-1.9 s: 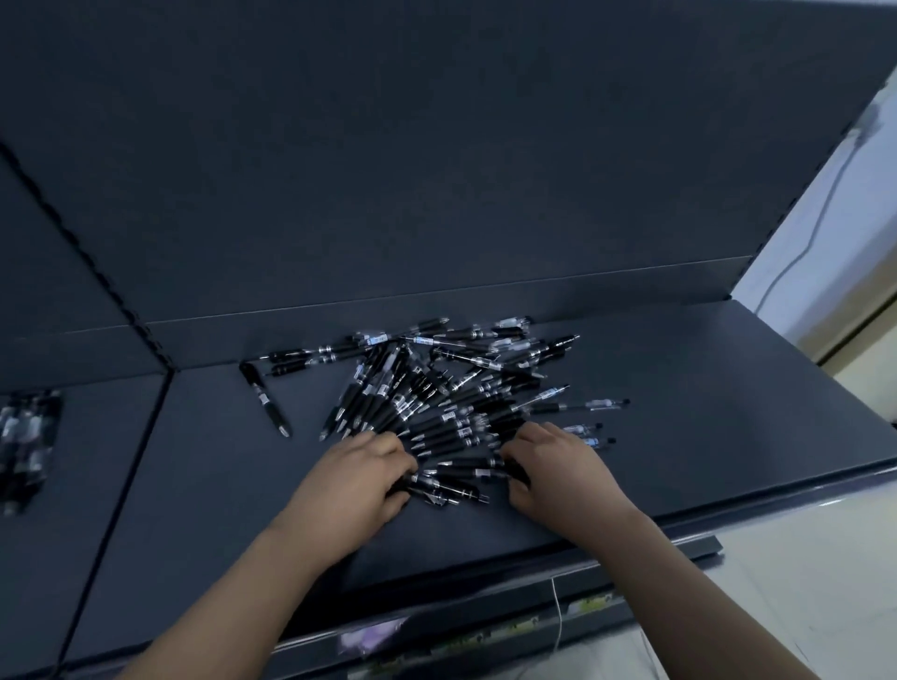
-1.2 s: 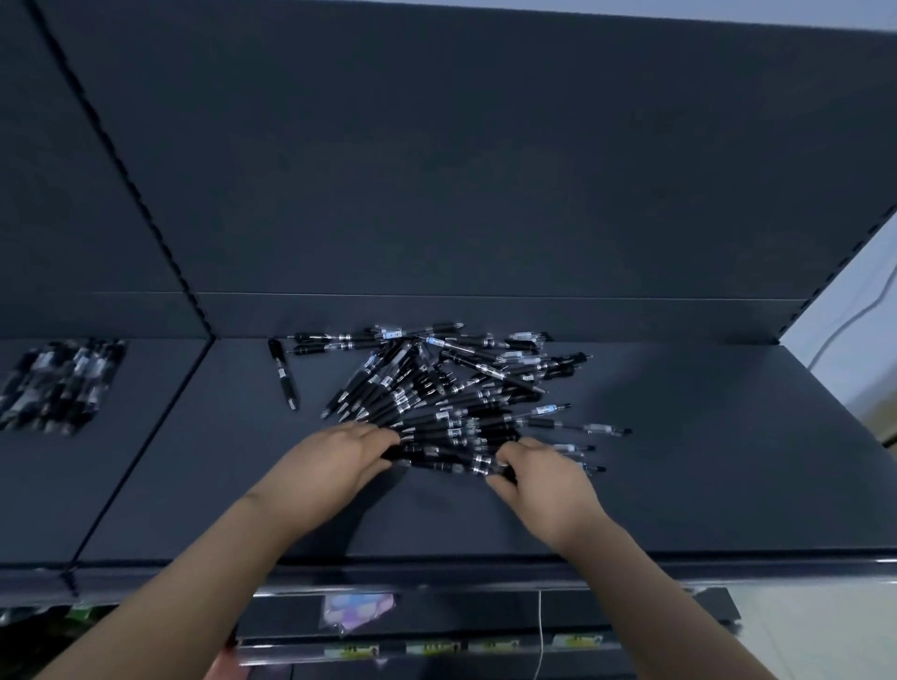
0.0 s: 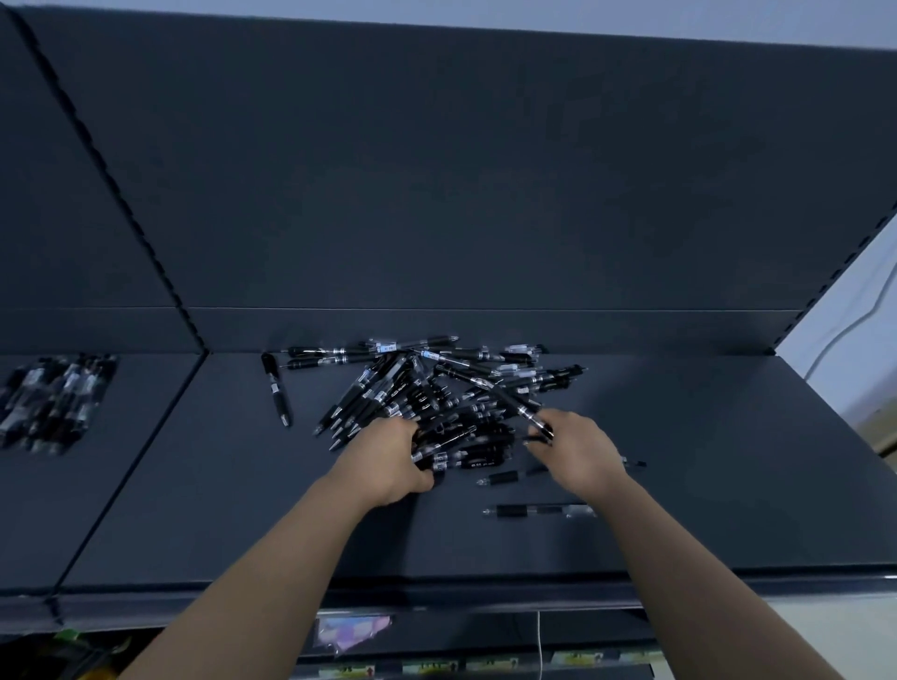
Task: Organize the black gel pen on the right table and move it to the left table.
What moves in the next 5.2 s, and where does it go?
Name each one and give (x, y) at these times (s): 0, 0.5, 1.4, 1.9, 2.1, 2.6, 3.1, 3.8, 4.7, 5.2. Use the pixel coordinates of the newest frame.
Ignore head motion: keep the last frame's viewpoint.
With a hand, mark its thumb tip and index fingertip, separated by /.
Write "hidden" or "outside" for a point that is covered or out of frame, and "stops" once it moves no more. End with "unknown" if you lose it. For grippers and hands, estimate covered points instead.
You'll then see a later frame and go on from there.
bunch of black gel pens: (442, 443) (389, 391) (305, 409) (303, 429) (263, 447) outside outside outside outside outside
bunch of black gel pens: (524, 412) (524, 400) (455, 387) (436, 398) (396, 400) (30, 463) outside outside outside outside
left hand: (433, 474)/(414, 462) (402, 422)/(391, 437) (328, 411)/(337, 421) (328, 434)/(334, 438) (295, 447)/(304, 452) outside outside outside outside outside
right hand: (533, 435)/(539, 439) (525, 425)/(532, 439) (470, 429)/(466, 409) (459, 418)/(470, 424) (413, 427)/(414, 436) (109, 485)/(96, 483) outside outside outside outside

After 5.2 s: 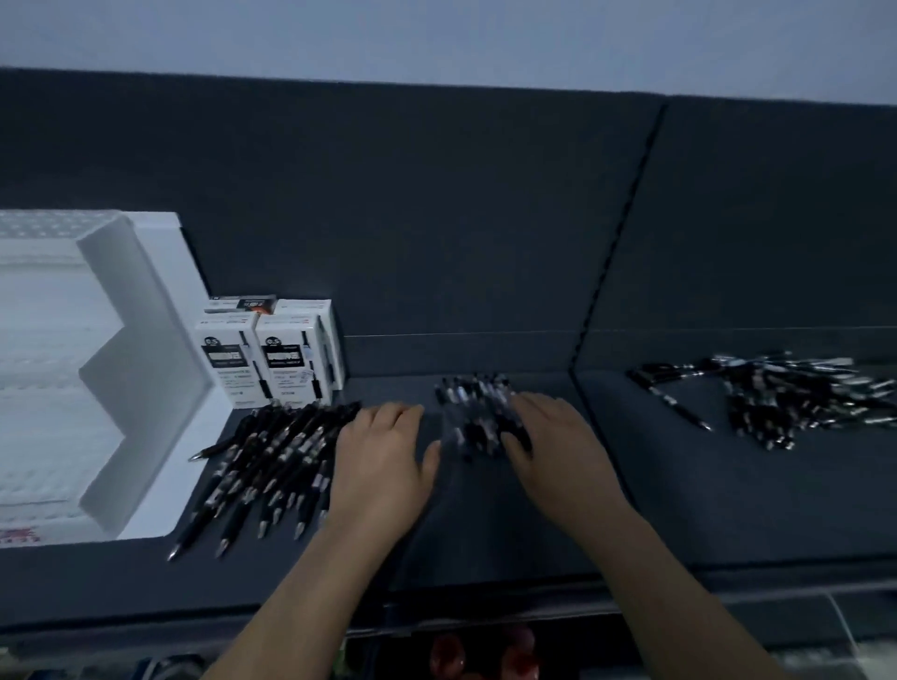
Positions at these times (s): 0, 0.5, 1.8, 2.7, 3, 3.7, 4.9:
bunch of clear-barrel gel pens: hidden hidden outside outside outside (825, 374) (762, 342)
bunch of clear-barrel gel pens: hidden hidden outside outside outside outside (835, 361)
left hand: (432, 457)/(415, 427) (781, 458)/(743, 415) outside outside outside (827, 385)/(820, 398) (757, 353)/(757, 356)
right hand: (506, 432)/(507, 406) (842, 471)/(829, 441) outside outside outside outside (845, 371)/(855, 380)

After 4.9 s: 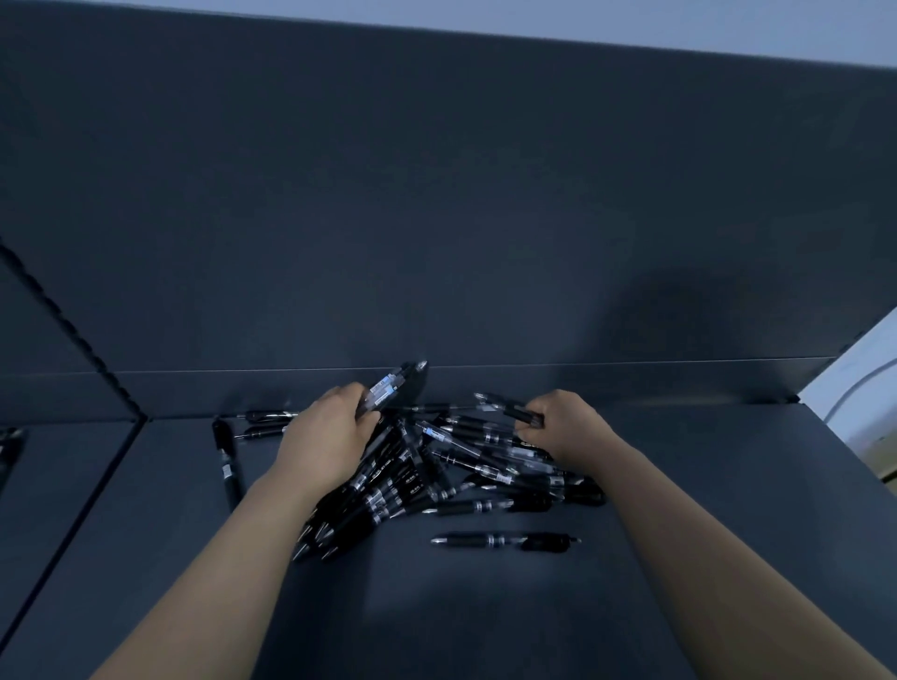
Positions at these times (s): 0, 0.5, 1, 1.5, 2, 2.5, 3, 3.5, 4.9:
bunch of clear-barrel gel pens: (381, 391) (447, 401) (434, 407) (403, 418) (406, 400) (383, 401) (371, 414) (253, 482) outside
bunch of clear-barrel gel pens: (513, 411) (565, 402) (538, 402) (515, 414) (537, 430) (532, 408) (513, 417) (384, 457) (59, 455)
left hand: (374, 405)/(359, 412) (444, 408)/(437, 400) (439, 417)/(418, 417) (397, 425)/(379, 425) (394, 422)/(385, 432) (373, 427)/(363, 438) (362, 441)/(354, 471) (235, 539)/(240, 567) outside
right hand: (518, 426)/(534, 437) (573, 429)/(575, 431) (546, 425)/(547, 428) (536, 432)/(538, 410) (551, 472)/(568, 469) (544, 445)/(544, 432) (524, 447)/(531, 452) (381, 491)/(384, 506) outside

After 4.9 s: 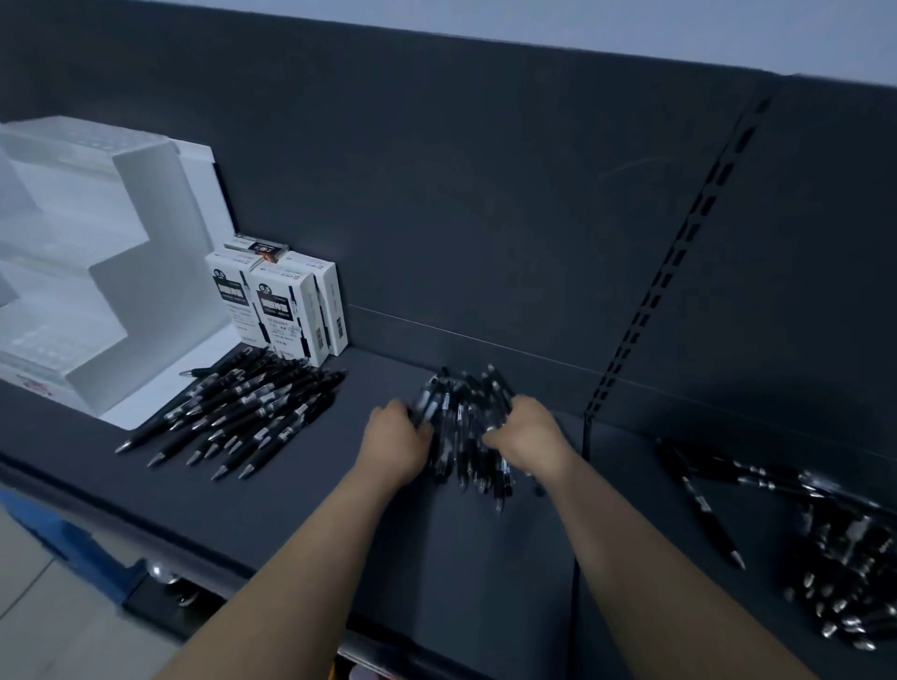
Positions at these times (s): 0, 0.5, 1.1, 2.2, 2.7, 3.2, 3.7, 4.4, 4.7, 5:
bunch of clear-barrel gel pens: (493, 421) (485, 427) (493, 440) (467, 432) stops
bunch of black gel pens: hidden hidden hidden hidden outside outside outside outside outside (879, 538)
left hand: (422, 417)/(410, 423) (451, 428)/(405, 388) (434, 419)/(416, 398) (593, 470)/(587, 427) outside outside/(889, 608) outside/(890, 613) outside outside/(891, 618) (881, 555)/(877, 578)
right hand: (489, 441)/(490, 431) (457, 437)/(498, 401) (490, 411)/(518, 422) (681, 518)/(715, 480) outside outside outside outside outside outside

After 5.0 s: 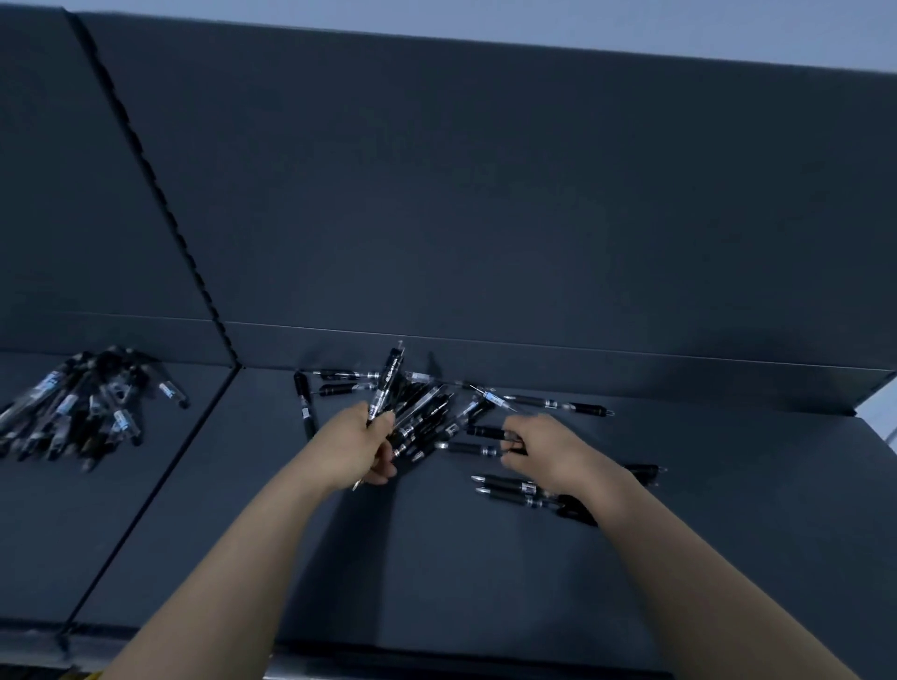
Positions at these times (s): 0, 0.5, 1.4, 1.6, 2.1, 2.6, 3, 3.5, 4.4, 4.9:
bunch of black gel pens: (384, 400) (380, 409) (380, 419) (397, 421) (402, 425) (382, 436) (425, 466) (443, 491) outside outside
bunch of black gel pens: (493, 440) (455, 402) (478, 430) (492, 438) (512, 435) (503, 446) (552, 508) (578, 515) (15, 511) outside
left hand: (391, 413)/(386, 432) (398, 446)/(383, 437) (380, 456)/(365, 453) (383, 464)/(370, 461) (381, 469)/(368, 459) (392, 471)/(369, 460) (426, 501)/(412, 501) (450, 517)/(421, 518) outside outside
right hand: (504, 455)/(509, 451) (462, 429)/(464, 404) (504, 447)/(511, 444) (518, 452)/(527, 458) (537, 462)/(554, 470) (520, 466)/(525, 468) (569, 537)/(593, 528) (570, 516)/(603, 523) (110, 503)/(108, 510) outside

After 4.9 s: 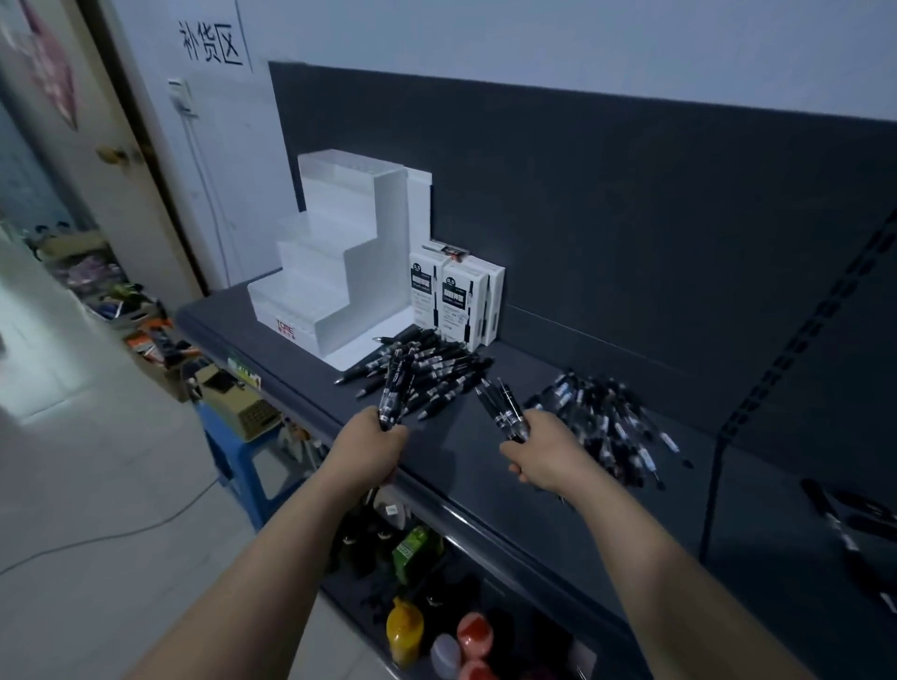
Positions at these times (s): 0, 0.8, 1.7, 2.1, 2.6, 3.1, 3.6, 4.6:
bunch of black gel pens: (394, 400) (401, 333) (391, 332) (393, 339) hidden hidden hidden hidden
bunch of black gel pens: (506, 414) (434, 330) (431, 332) (425, 343) hidden hidden hidden hidden
left hand: (399, 429)/(393, 439) (413, 343)/(387, 342) (414, 348)/(392, 333) (520, 388)/(512, 357) outside outside outside outside
right hand: (507, 444)/(508, 442) (431, 358)/(447, 339) (439, 362)/(479, 346) (556, 398)/(577, 381) outside outside outside outside

